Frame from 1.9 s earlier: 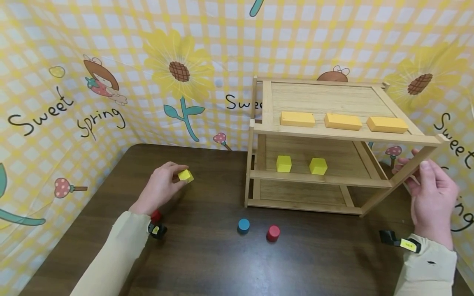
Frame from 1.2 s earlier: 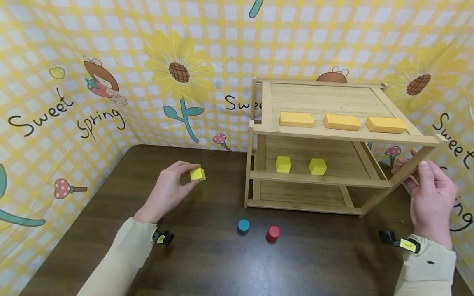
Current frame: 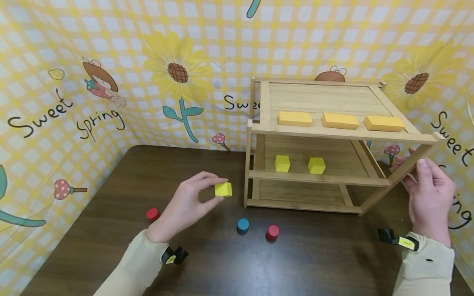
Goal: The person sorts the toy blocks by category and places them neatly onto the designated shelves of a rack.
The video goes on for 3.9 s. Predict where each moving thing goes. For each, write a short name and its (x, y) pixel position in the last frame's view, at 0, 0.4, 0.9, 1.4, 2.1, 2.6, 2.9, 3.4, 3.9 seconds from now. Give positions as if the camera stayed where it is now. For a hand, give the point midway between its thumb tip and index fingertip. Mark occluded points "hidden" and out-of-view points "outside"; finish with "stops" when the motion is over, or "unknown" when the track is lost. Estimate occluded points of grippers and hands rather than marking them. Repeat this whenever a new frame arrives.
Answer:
yellow cube: (223, 190) (238, 196) (260, 202) (279, 202) (308, 191) (323, 184) (330, 181) (346, 170) (354, 165)
left hand: (217, 190) (233, 197) (253, 202) (270, 202) (298, 192) (312, 184) (320, 180) (337, 170) (344, 164)

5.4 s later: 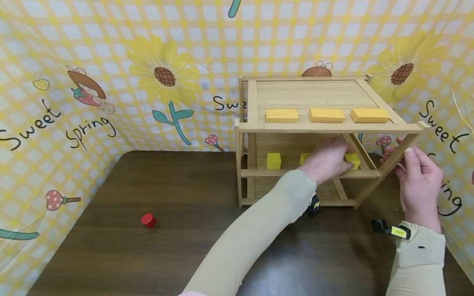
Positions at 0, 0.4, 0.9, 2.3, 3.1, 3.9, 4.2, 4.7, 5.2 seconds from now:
left hand: (344, 160) (348, 158) (349, 161) (322, 193) (300, 210) (273, 217) (266, 218) (260, 224) (262, 229)

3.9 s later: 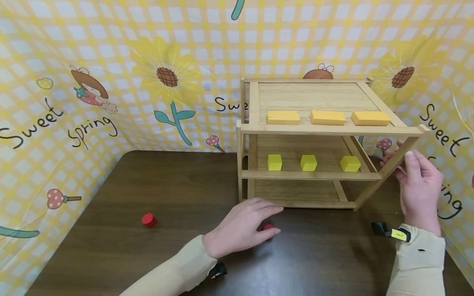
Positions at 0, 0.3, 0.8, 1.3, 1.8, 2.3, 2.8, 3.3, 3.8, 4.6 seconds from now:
red cylinder block: (268, 228) (268, 228) (268, 228) (269, 231) (269, 231) (273, 224) (274, 213) (273, 203) (275, 195) (274, 191)
left hand: (273, 218) (266, 219) (260, 224) (263, 230) (263, 230) (266, 223) (267, 212) (267, 204) (268, 196) (268, 191)

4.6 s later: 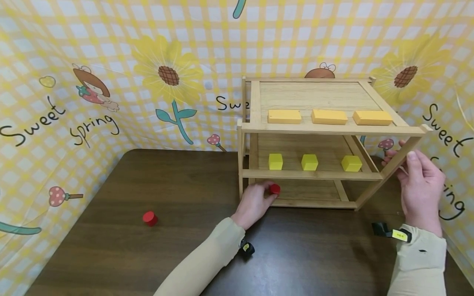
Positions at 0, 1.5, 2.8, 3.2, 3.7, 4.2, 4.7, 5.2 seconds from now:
left hand: (268, 191) (265, 195) (246, 207) (238, 211) (235, 216) (234, 224) (235, 223) (238, 222)

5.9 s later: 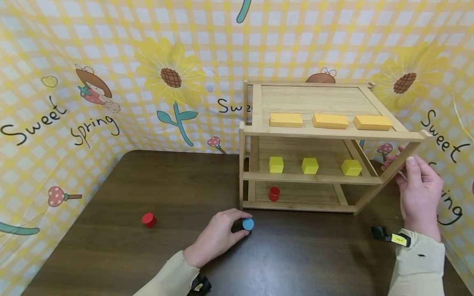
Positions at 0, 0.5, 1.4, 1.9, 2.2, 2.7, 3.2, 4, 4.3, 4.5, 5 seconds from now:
blue cylinder block: (248, 224) (254, 224) (264, 219) (270, 217) (275, 215) (282, 212) (286, 209) (291, 203) (293, 201) (293, 201) (297, 197)
left hand: (242, 224) (249, 223) (259, 218) (265, 216) (270, 214) (276, 211) (280, 208) (285, 203) (286, 201) (287, 200) (291, 197)

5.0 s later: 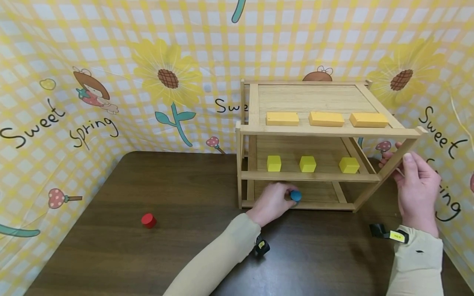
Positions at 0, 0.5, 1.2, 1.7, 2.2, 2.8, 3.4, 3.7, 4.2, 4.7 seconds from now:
left hand: (289, 196) (293, 194) (295, 193) (296, 192) (296, 191) (300, 192) (298, 198) (298, 201) (293, 204) (284, 209)

